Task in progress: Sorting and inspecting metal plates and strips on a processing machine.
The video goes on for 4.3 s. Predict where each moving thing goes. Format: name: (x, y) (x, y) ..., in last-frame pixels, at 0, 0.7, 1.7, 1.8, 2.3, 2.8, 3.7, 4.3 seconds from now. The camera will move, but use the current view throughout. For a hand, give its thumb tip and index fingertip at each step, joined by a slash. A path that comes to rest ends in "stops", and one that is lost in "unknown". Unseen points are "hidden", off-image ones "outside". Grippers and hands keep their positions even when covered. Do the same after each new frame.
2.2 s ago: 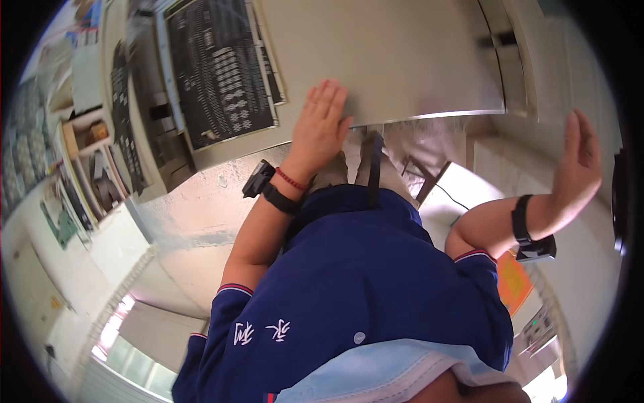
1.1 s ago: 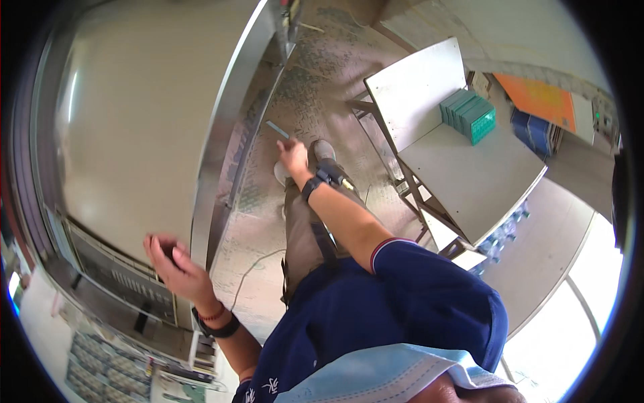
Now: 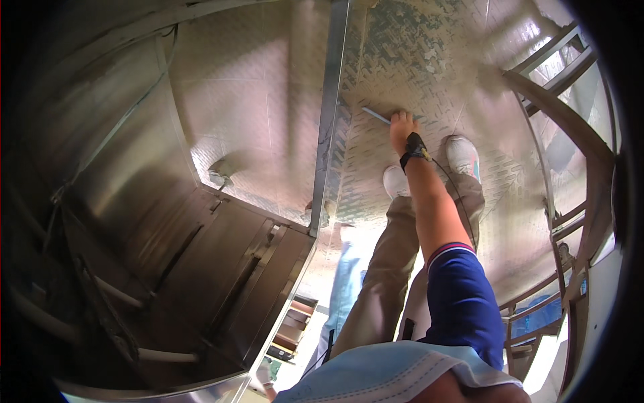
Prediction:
light blue strip: (378, 117) (401, 259) (119, 387) (133, 381) (142, 371) (142, 374) (151, 367) (154, 369)
left hand: outside (166, 402)/(145, 392) outside outside/(210, 401) (204, 395)/(199, 387) (171, 393)/(177, 379) (193, 374)/(186, 372) (183, 386)/(176, 378)
right hand: (395, 124)/(396, 118) (391, 277)/(395, 273) outside outside/(146, 398) (157, 398)/(156, 390) outside/(159, 398) (162, 392)/(161, 383) (162, 394)/(162, 386)

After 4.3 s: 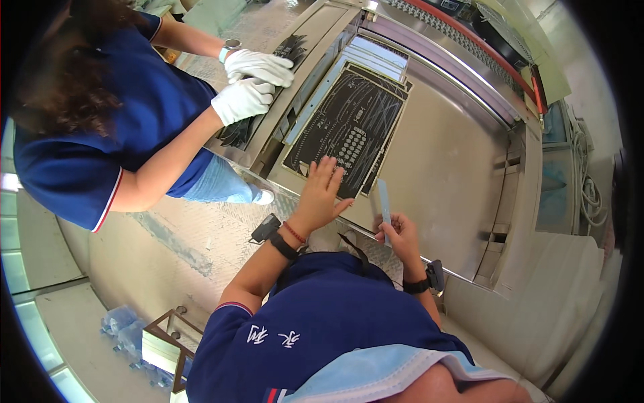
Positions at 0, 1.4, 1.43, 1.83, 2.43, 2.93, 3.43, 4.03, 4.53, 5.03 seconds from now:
light blue strip: (385, 208) (382, 204) (383, 205) (387, 201) (428, 189) (408, 188) (391, 170) (391, 171) (395, 164) (332, 163)
stack of black printed plates: (348, 129) (348, 129) (348, 129) (348, 129) (353, 115) (349, 133) (357, 130) stops
left hand: (350, 196)/(338, 166) (357, 195)/(342, 160) (357, 195)/(343, 160) (357, 196)/(347, 167) (299, 144)/(303, 135) (311, 165)/(309, 158) (351, 169)/(335, 139) (362, 136)/(354, 114) (317, 121)/(333, 110) (347, 204)/(336, 173)
right hand: (384, 223)/(384, 220) (386, 219)/(384, 216) (386, 219)/(384, 216) (388, 216)/(386, 213) (423, 207)/(422, 203) (413, 204)/(408, 202) (402, 187)/(396, 184) (403, 189)/(396, 186) (406, 184)/(399, 182) (345, 167)/(334, 155)

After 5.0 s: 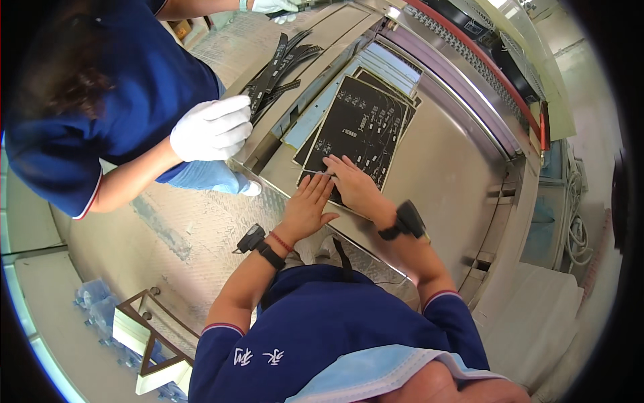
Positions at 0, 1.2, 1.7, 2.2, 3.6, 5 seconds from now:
light blue strip: (328, 171) (436, 158) (425, 176) (330, 165) (345, 151) (351, 146)
red air blow gun: (543, 129) (543, 129) (543, 129) (543, 129) (543, 129) (558, 137)
left hand: (337, 214)/(331, 181) (333, 213)/(330, 178) (333, 198)/(327, 167) (326, 159)/(337, 167) (329, 172)/(336, 156) (338, 174)/(336, 153)
right hand: (341, 177)/(332, 163) (425, 164)/(416, 159) (408, 185)/(399, 179) (352, 241)/(344, 248) (497, 241)/(500, 238) (554, 135)/(553, 124)

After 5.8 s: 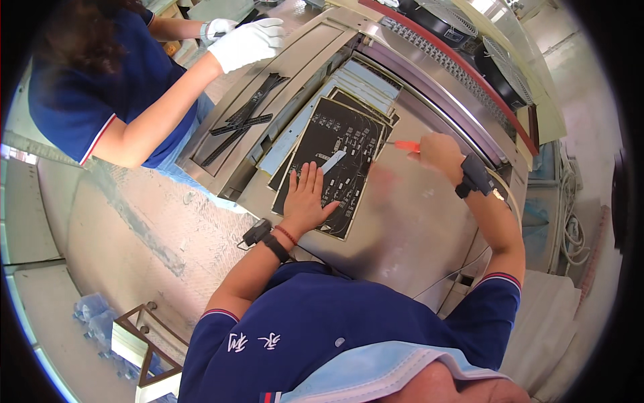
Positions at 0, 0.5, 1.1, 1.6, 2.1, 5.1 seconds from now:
light blue strip: (330, 163) (330, 163) (332, 163) (331, 164) (325, 173) (321, 175)
red air blow gun: (409, 147) (354, 183) (374, 169) (401, 207) (427, 247) (530, 128)
left hand: (336, 202)/(318, 168) (335, 203)/(318, 169) (335, 201)/(319, 170) (333, 198)/(318, 169) (299, 199)/(296, 194) (304, 210)/(310, 193)
right hand: (411, 160)/(426, 156) (366, 187)/(383, 173) (373, 194)/(391, 185) (406, 218)/(417, 213) (427, 258)/(438, 256) (535, 148)/(540, 153)

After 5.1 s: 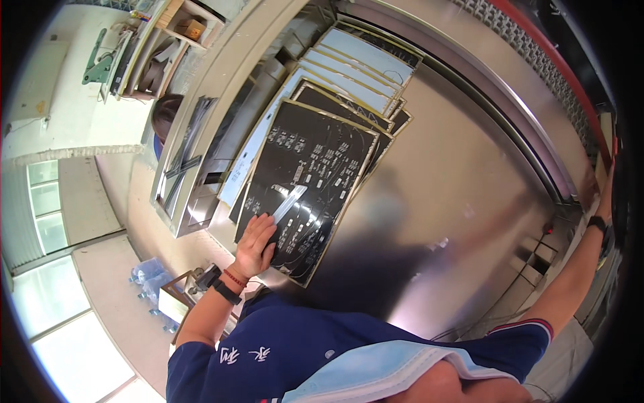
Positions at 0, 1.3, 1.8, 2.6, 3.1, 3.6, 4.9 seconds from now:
light blue strip: (288, 205) hidden (166, 184) stops
stack of black printed plates: (305, 183) (305, 183) (305, 183) (313, 172) (327, 168) (327, 181) (367, 250)
left hand: (271, 242)/(275, 225) (208, 208)/(204, 206) (213, 220)/(202, 207) (280, 155)/(254, 147) (289, 155)/(266, 147) (294, 146)/(275, 145) (318, 236)/(308, 228)

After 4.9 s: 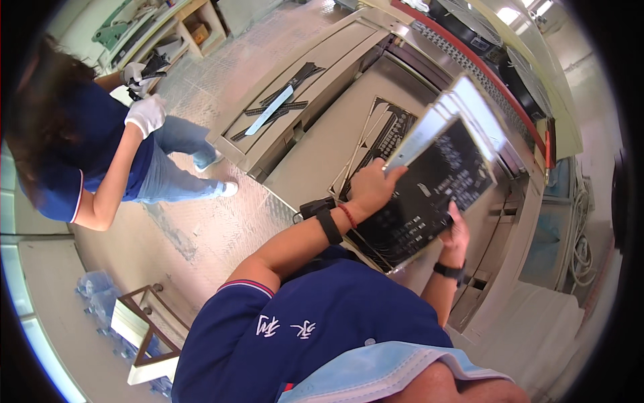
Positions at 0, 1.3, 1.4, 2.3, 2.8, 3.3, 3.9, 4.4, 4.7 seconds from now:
stack of black printed plates: (423, 186) (484, 244) (483, 243) (472, 254) (479, 261) (422, 223) (477, 168) (424, 177) (434, 207)
left hand: (403, 167)/(382, 173) (462, 238)/(462, 200) (460, 236)/(461, 200) (436, 252)/(443, 223) (436, 251)/(445, 224) (375, 201)/(377, 180) (373, 194)/(376, 177) (375, 193)/(370, 167) (359, 187)/(346, 163)
right hand: (450, 202)/(446, 195) (471, 277)/(486, 248) (471, 276)/(487, 247) (463, 273)/(475, 254) (464, 273)/(481, 262) (461, 248)/(467, 238) (496, 175)/(499, 168) (454, 171)/(449, 168) (465, 206)/(453, 200)

